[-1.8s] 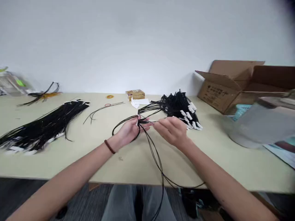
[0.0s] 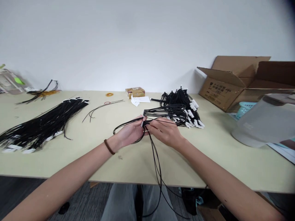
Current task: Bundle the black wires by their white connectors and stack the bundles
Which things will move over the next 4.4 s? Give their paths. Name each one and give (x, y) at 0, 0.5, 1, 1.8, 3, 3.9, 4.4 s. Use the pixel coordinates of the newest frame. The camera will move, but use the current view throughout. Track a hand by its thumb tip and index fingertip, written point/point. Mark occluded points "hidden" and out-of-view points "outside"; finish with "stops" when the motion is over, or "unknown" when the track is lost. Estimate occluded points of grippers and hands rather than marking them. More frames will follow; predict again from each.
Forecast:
black wire harness with white connectors: (145, 123) (140, 121) (137, 121) (141, 121) (141, 121) (143, 123) (145, 125)
left hand: (145, 121)/(145, 120) (140, 117)/(141, 116) (137, 118)/(137, 117) (141, 117)/(143, 118) (142, 116)/(144, 118) (145, 117)/(145, 121) (146, 120)/(146, 124)
right hand: (151, 127)/(148, 129) (152, 125)/(144, 124) (191, 98)/(184, 102) (154, 121)/(154, 123) (153, 121)/(154, 123) (153, 122)/(153, 124) (153, 123)/(152, 126)

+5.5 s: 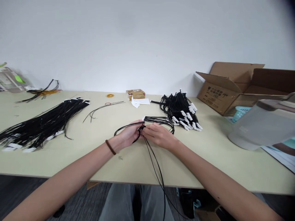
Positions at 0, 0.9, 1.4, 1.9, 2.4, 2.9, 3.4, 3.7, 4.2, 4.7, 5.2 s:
black wire harness with white connectors: (143, 126) (141, 124) (139, 122) (139, 121) (139, 120) (139, 120) (140, 121) (142, 123) stops
left hand: (145, 124)/(144, 124) (142, 120)/(144, 121) (140, 117)/(140, 119) (139, 116)/(140, 117) (139, 114)/(140, 116) (140, 113)/(142, 117) (141, 114)/(143, 118) (143, 117)/(144, 121) (144, 117)/(144, 122) (144, 118)/(145, 123) (144, 118)/(143, 124)
right hand: (145, 135)/(145, 137) (168, 110)/(164, 112) (159, 118)/(156, 119) (154, 122)/(154, 124) (153, 124)/(154, 128) (153, 124)/(153, 130) (153, 124)/(152, 128) (150, 124)/(150, 125) (151, 124)/(153, 129) stops

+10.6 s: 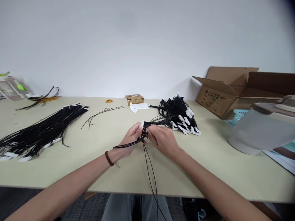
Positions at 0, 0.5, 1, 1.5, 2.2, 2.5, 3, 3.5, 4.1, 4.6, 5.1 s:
black wire harness with white connectors: (144, 131) (140, 128) (137, 126) (136, 126) (137, 127) (140, 128) stops
left hand: (145, 127)/(145, 133) (141, 124)/(141, 124) (138, 121)/(138, 122) (136, 121)/(136, 121) (139, 122)/(137, 123) (140, 124)/(144, 124) stops
right hand: (148, 130)/(151, 137) (166, 117)/(164, 118) (159, 124)/(153, 122) (146, 137)/(138, 136) (192, 104)/(185, 101) (153, 129)/(151, 129) stops

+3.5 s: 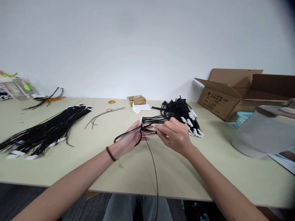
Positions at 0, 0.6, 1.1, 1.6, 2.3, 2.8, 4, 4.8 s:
left hand: (144, 124)/(147, 124) (143, 124)/(147, 124) (143, 124)/(147, 125) (143, 123)/(146, 125) (146, 126)/(149, 129) (146, 126)/(148, 129) (147, 127)/(148, 132) (146, 126)/(149, 129)
right hand: (158, 129)/(157, 130) (158, 128)/(157, 129) (158, 128)/(157, 129) (157, 129)/(156, 129) (153, 131)/(153, 133) (154, 131)/(154, 135) (153, 132)/(153, 135) (153, 131)/(151, 132)

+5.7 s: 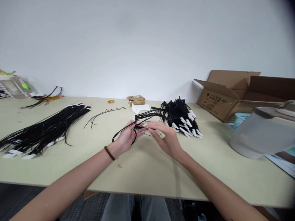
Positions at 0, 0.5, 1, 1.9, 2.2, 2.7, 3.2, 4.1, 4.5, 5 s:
left hand: (138, 123)/(137, 123) (139, 122)/(136, 127) (140, 120)/(140, 125) (140, 120)/(139, 127) (141, 120)/(140, 126) (141, 120)/(141, 126) (141, 120)/(140, 126) (141, 121)/(140, 127) stops
right hand: (151, 130)/(146, 129) (184, 109)/(180, 106) (153, 130)/(153, 134) (153, 131)/(154, 135) (153, 131)/(155, 135) (154, 130)/(156, 135) (154, 130)/(156, 135) (153, 132)/(155, 138) stops

